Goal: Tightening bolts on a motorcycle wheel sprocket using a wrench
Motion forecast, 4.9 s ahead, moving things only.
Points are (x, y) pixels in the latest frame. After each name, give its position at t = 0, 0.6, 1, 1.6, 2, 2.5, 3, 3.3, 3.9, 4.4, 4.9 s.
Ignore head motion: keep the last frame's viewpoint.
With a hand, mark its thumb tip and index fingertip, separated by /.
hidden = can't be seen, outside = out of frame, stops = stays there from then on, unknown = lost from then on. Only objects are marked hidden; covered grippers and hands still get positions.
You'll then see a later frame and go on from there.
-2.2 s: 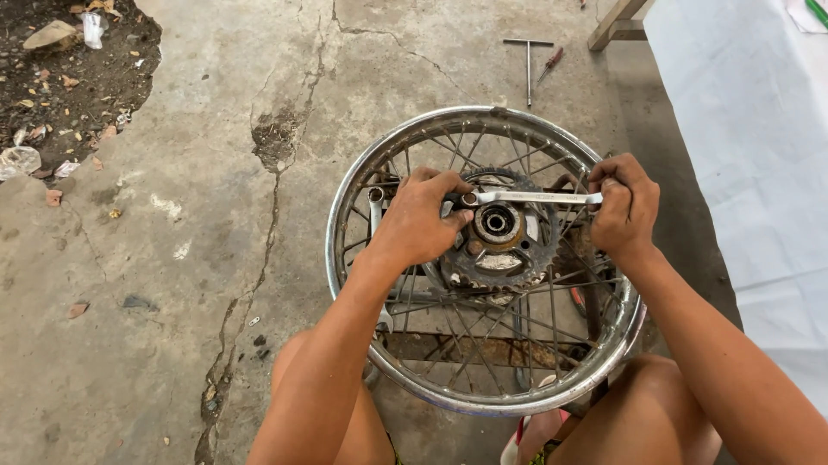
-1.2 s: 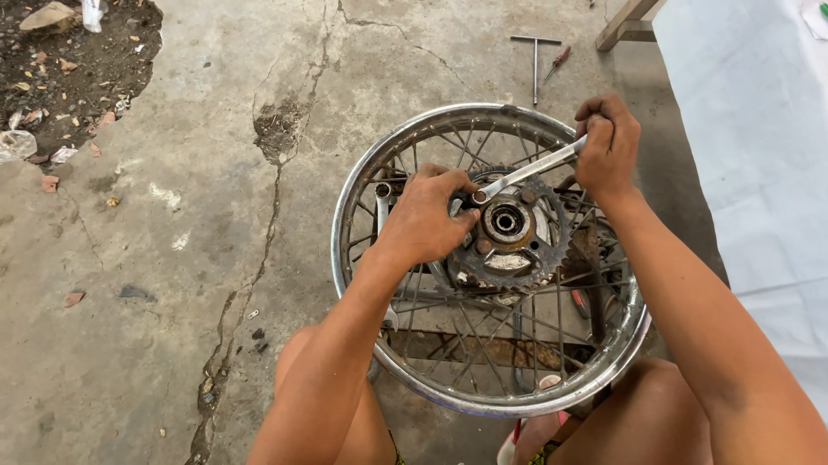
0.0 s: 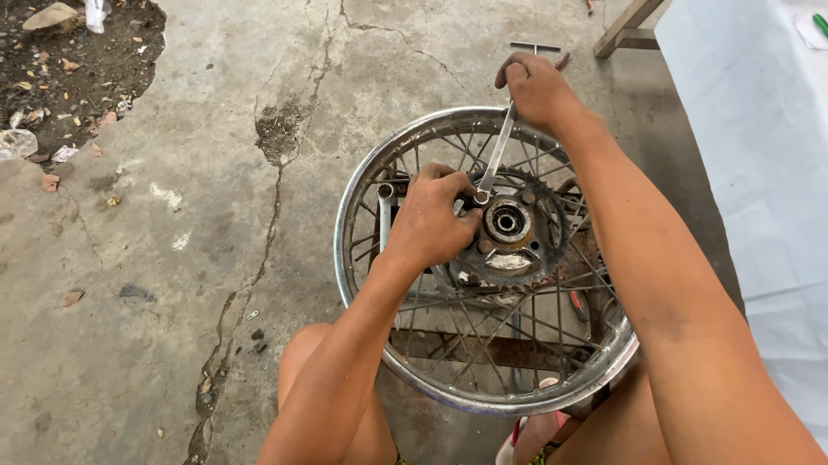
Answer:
silver offset ring wrench: (501, 139) (497, 131) (501, 132) (545, 185) (516, 256) (524, 239) (519, 256) (497, 253) (495, 252) (507, 257) (522, 254)
left hand: (474, 216)/(470, 203) (481, 204)/(469, 186) (483, 209)/(473, 188) (464, 185)/(472, 155) (491, 189)/(494, 179) (489, 182)/(491, 171) (496, 185)/(487, 171) (489, 186)/(474, 155) (488, 186)/(476, 163) (490, 187)/(479, 158) (495, 193)/(498, 186)
right hand: (516, 70)/(500, 88) (502, 64)/(488, 78) (504, 66)/(489, 78) (614, 168)/(588, 174) (556, 289)/(533, 292) (564, 285)/(545, 287) (526, 323)/(512, 320) (476, 335)/(465, 303) (473, 332)/(475, 323) (510, 328)/(496, 318) (553, 325)/(533, 288)

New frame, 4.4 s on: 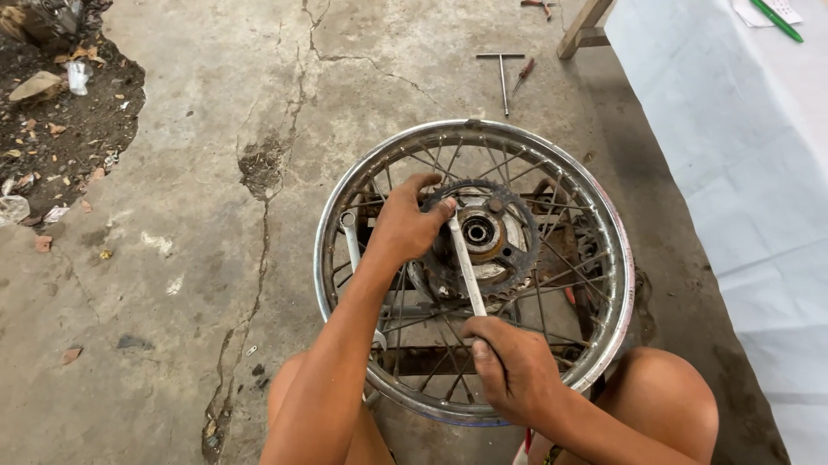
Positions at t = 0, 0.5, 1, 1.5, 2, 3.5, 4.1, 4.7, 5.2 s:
silver offset ring wrench: (468, 274) (486, 268) (496, 262) (512, 252) (521, 240) (524, 196) (519, 181) (501, 167) (492, 159)
left hand: (449, 206)/(438, 178) (455, 210)/(458, 203) (457, 212)/(457, 207) (452, 208)/(460, 198) (446, 223)/(457, 196) (449, 225)/(452, 202) (449, 229)/(449, 204) (444, 235)/(443, 208) (442, 234)/(440, 210)
right hand: (479, 345)/(464, 336) (524, 335)/(500, 301) (538, 322)/(521, 289) (571, 289)/(544, 262) (582, 261)/(557, 242) (587, 175)/(563, 159) (570, 149)/(546, 142) (541, 121)/(528, 120) (525, 111)/(524, 128)

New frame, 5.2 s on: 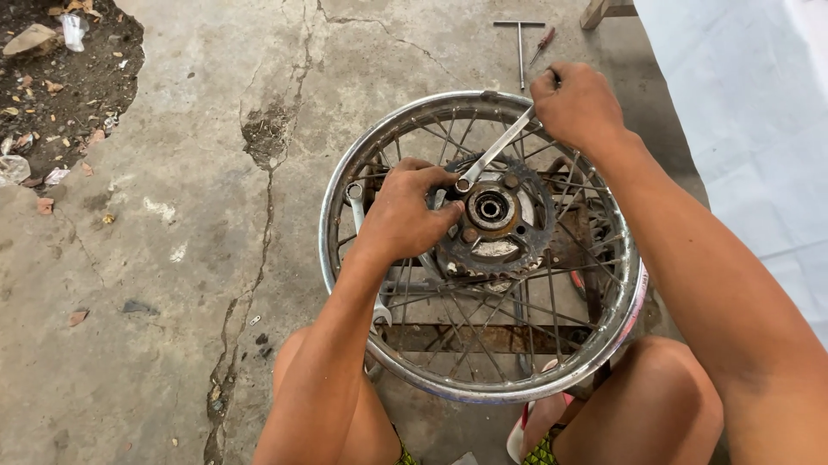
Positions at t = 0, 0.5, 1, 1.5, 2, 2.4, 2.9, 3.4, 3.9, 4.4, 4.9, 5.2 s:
silver offset ring wrench: (508, 134) (489, 126) (479, 124) (473, 123) (465, 121) (456, 122) (450, 93) (518, 163) (491, 251) (458, 256) (482, 259) (495, 258)
left hand: (454, 211)/(453, 186) (455, 213)/(452, 187) (456, 211)/(452, 188) (454, 209)/(451, 187) (452, 208)/(448, 189) (451, 205)/(448, 190) (466, 204)/(445, 184) (447, 167)/(442, 135) (469, 183)/(472, 174) (468, 190)/(456, 156) (468, 192)/(462, 161) (464, 193)/(463, 165)
right hand: (547, 84)/(544, 102) (509, 64)/(518, 75) (490, 62)/(496, 68) (476, 61)/(481, 68) (457, 57)/(460, 65) (440, 57)/(441, 70) (427, 0)/(420, 31) (572, 150)/(556, 174) (495, 311)/(479, 303) (427, 336)/(433, 310) (483, 328)/(473, 330) (515, 321)/(496, 295)

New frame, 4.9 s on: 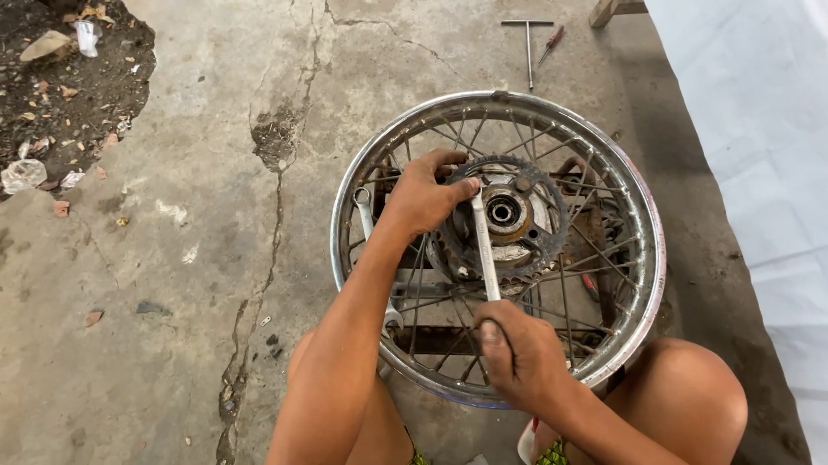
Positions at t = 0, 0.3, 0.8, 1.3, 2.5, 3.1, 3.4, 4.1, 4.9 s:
silver offset ring wrench: (486, 256) (499, 255) (515, 250) (531, 239) (549, 205) (551, 184) (549, 174) (537, 150) (511, 129)
left hand: (471, 189)/(465, 158) (468, 190)/(467, 162) (468, 187)/(480, 185) (468, 194)/(483, 177) (472, 203)/(476, 175) (466, 206)/(471, 178) (466, 207)/(471, 179) (461, 205)/(465, 179) (458, 206)/(458, 182)
right hand: (488, 325)/(478, 327) (520, 318)/(500, 292) (551, 306)/(532, 272) (584, 286)/(558, 254) (623, 216)/(596, 202) (628, 177)/(600, 166) (624, 158)/(597, 148) (599, 114)/(574, 111) (542, 75)/(527, 91)

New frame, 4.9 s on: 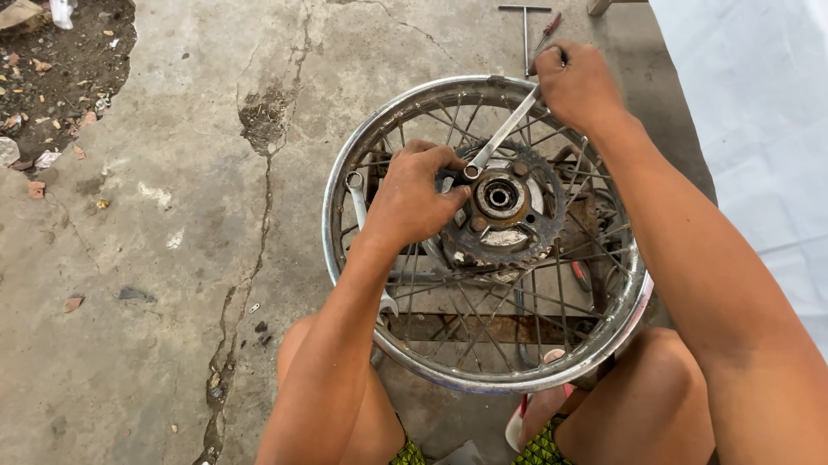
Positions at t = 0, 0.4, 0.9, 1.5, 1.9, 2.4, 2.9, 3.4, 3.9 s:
silver offset ring wrench: (515, 118) (499, 110) (486, 107) (484, 104) (495, 102) (530, 140) (494, 243) (459, 247) (469, 249)
left hand: (461, 196)/(461, 171) (461, 192)/(461, 174) (464, 193)/(458, 179) (467, 190)/(456, 174) (480, 181)/(466, 172) (450, 137)/(456, 159) (474, 174)/(466, 176) (472, 180)/(464, 145) (473, 179)/(482, 169)
right hand: (549, 61)/(533, 78) (519, 47)/(517, 69) (491, 39)/(493, 48) (478, 38)/(476, 56) (493, 35)/(486, 57) (605, 113)/(575, 132) (490, 319)/(494, 323) (411, 325)/(435, 306) (445, 329)/(448, 310)

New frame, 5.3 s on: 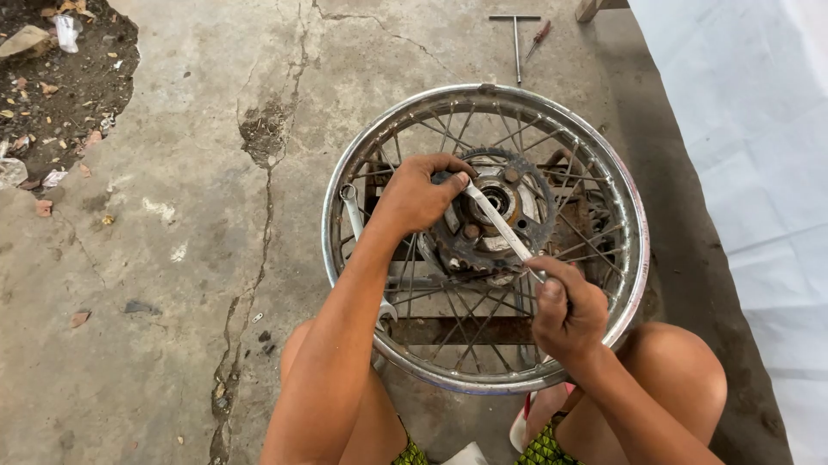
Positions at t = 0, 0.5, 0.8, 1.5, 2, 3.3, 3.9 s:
silver offset ring wrench: (503, 227) (523, 223) (533, 213) (540, 193) (539, 173) (502, 122) (479, 111)
left hand: (460, 179)/(470, 174) (460, 181)/(469, 175) (463, 181)/(469, 175) (459, 178)/(463, 173) (445, 191)/(462, 172) (432, 201)/(451, 176) (429, 202)/(448, 177)
right hand: (558, 283)/(530, 267) (586, 259)/(556, 242) (601, 234)/(570, 222) (614, 196)/(583, 195) (613, 158)/(580, 160) (538, 62)/(519, 65) (483, 48)/(491, 42)

